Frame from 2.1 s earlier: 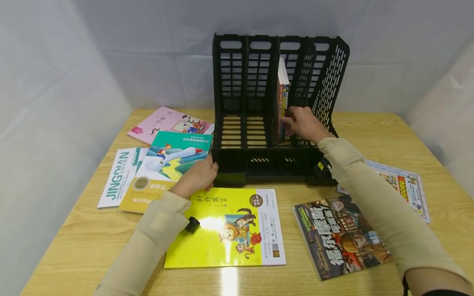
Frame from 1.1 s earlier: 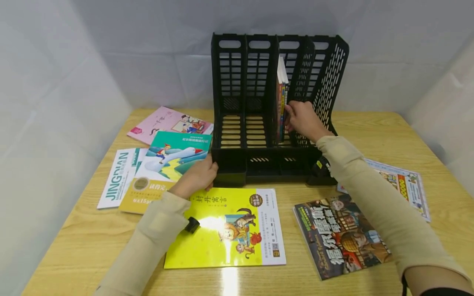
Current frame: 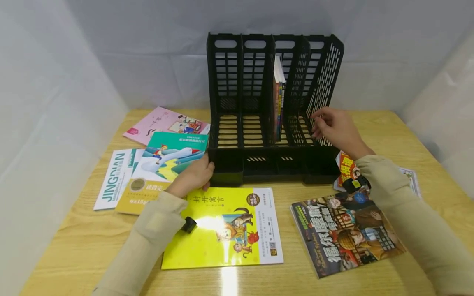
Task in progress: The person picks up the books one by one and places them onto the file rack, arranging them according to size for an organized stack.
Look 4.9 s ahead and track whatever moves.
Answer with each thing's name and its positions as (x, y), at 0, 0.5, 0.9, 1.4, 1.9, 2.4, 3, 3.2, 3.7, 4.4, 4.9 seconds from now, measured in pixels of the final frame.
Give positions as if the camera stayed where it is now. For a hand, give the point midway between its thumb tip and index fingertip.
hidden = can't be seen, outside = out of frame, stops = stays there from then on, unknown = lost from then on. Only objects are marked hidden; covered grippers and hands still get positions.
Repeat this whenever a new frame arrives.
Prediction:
black detective comic book with illustrated cover: (346, 233) (346, 233) (346, 233) (346, 233) (346, 233) (340, 230) (330, 213) (328, 207) (360, 150) (346, 88) (322, 77)
right hand: (303, 121) (330, 129) (345, 153) (341, 188) (339, 210) (342, 229) (338, 215) (337, 209) (358, 163) (332, 95) (316, 89)

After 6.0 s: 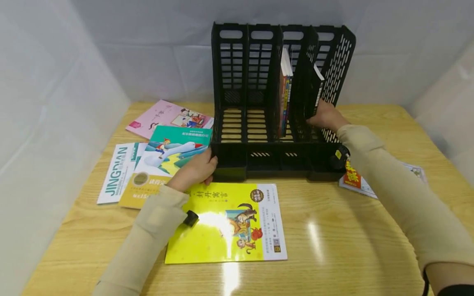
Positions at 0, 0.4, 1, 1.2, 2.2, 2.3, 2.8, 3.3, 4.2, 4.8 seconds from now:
light blue comic book with red and yellow title: (363, 180) (363, 180) (363, 180) (363, 180) (363, 180) (363, 180) (389, 183) (391, 178) (396, 156) (426, 130)
right hand: (302, 111) (305, 115) (305, 105) (304, 105) (360, 168) (362, 175) (363, 188) (367, 185) (388, 167) (402, 137)

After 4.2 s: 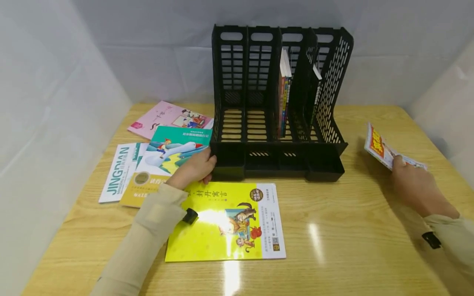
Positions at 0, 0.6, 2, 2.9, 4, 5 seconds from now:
light blue comic book with red and yellow title: (391, 155) (414, 128) (292, 90) (287, 92) (290, 85) (301, 74)
right hand: (387, 167) (399, 137) (283, 99) (275, 112) (281, 93) (283, 95)

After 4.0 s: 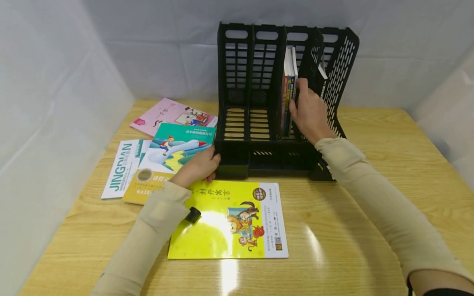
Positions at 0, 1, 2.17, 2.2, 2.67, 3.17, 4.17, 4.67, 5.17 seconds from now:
black book with magnifying glass on back cover: (291, 91) (291, 91) (297, 92) (298, 92) (345, 60) (337, 64) (327, 68) (324, 84) (323, 88)
light blue comic book with red and yellow title: (295, 85) (306, 73) hidden hidden (296, 95) stops
right hand: (285, 92) (287, 94) (294, 101) (296, 100) (353, 61) unknown

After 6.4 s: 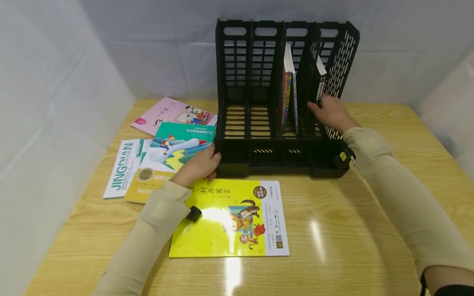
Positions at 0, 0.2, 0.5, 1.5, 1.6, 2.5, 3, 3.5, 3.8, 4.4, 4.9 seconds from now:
teal and yellow book with flying goose: (172, 160) (172, 160) (172, 160) (172, 160) (172, 160) (172, 160) (172, 160) (172, 160) (172, 160) (168, 153) (164, 139)
right hand: (305, 110) (305, 107) (303, 119) (287, 98) (286, 97) (334, 164) (330, 160) stops

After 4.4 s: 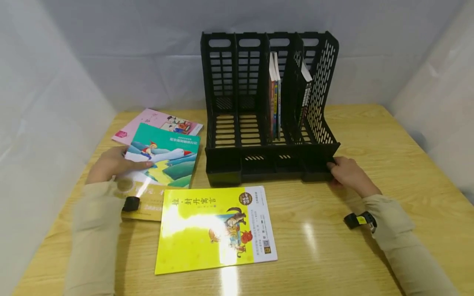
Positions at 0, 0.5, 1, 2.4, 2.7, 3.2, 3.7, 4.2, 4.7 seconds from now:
teal and yellow book with flying goose: (156, 167) (141, 154) (150, 106) (239, 74) (240, 76) (247, 90) stops
left hand: (139, 157) (117, 147) (120, 105) (223, 74) (226, 77) (238, 97) (237, 104) (241, 103) (243, 106)

